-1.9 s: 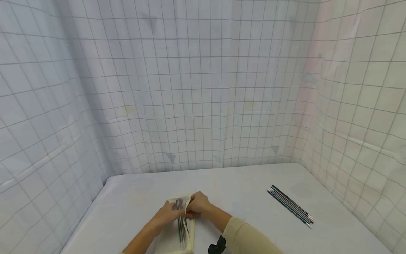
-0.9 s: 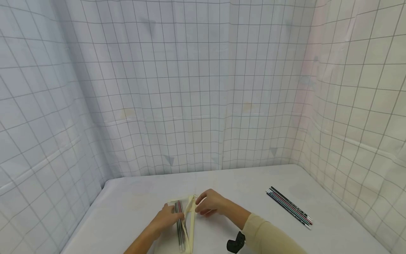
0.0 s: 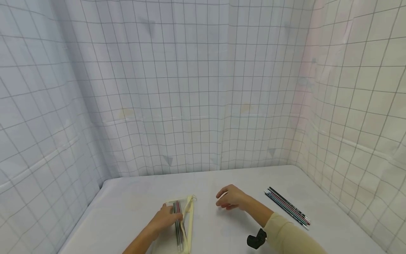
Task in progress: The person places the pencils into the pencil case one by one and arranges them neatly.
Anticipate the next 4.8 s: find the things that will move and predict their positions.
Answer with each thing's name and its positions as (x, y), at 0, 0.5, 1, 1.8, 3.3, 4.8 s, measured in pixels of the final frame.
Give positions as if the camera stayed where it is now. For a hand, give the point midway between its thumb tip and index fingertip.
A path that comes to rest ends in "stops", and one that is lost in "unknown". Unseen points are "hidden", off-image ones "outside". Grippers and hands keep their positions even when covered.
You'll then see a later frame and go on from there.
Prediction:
blue and black striped pencil: (286, 210) (286, 210) hidden hidden (282, 210) (255, 209)
right hand: (210, 200) (222, 199) (233, 199) (253, 197) (264, 200) (242, 195)

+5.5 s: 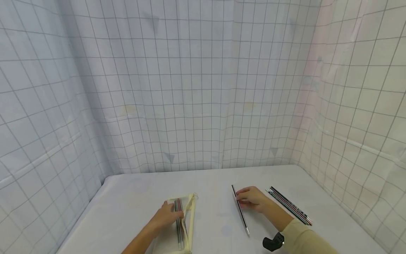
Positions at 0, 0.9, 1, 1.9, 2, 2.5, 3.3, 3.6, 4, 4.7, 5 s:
blue and black striped pencil: (240, 210) (216, 217) (212, 220) (190, 221) (189, 221) (185, 222) stops
right hand: (229, 197) (205, 203) (201, 206) (181, 208) (180, 208) (178, 209) (183, 206) (187, 204) (195, 201) (221, 196) (231, 195)

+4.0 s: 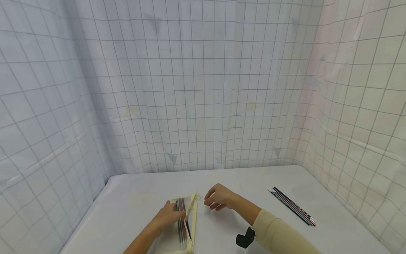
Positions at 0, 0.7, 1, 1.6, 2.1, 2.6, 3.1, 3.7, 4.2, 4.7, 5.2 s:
dark striped pencil: hidden hidden hidden hidden hidden (294, 209) (294, 209) (292, 209) (289, 208) (278, 200) (270, 198)
right hand: (198, 201) (224, 197) (234, 195) (245, 195) (256, 194) (271, 197) (275, 201) (276, 201) (272, 199) (267, 191) (259, 190)

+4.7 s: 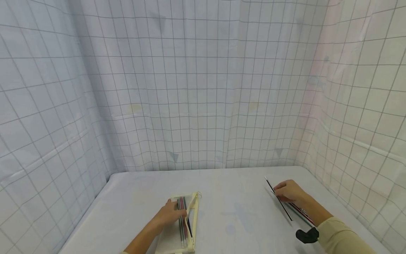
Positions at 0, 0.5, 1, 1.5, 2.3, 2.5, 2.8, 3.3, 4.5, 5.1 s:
dark striped pencil: (279, 200) (271, 198) (263, 199) (250, 201) (229, 209) (223, 211) (217, 216) (211, 220) (190, 221) (186, 221)
right hand: (268, 191) (260, 189) (252, 191) (241, 194) (220, 201) (214, 204) (207, 208) (200, 212) (183, 213) (182, 211)

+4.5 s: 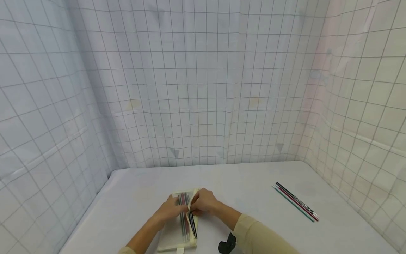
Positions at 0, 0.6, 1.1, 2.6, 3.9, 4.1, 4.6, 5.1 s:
right hand: (184, 208) (183, 206) (190, 204) (225, 197) (267, 190) (273, 191) (280, 196) (280, 197)

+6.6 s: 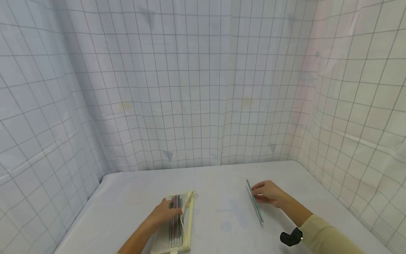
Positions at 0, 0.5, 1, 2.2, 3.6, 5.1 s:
teal striped pencil: (255, 201) (246, 202) (237, 205) (210, 216) (182, 219) hidden
right hand: (245, 191) (237, 194) (228, 197) (200, 208) (178, 212) (193, 201)

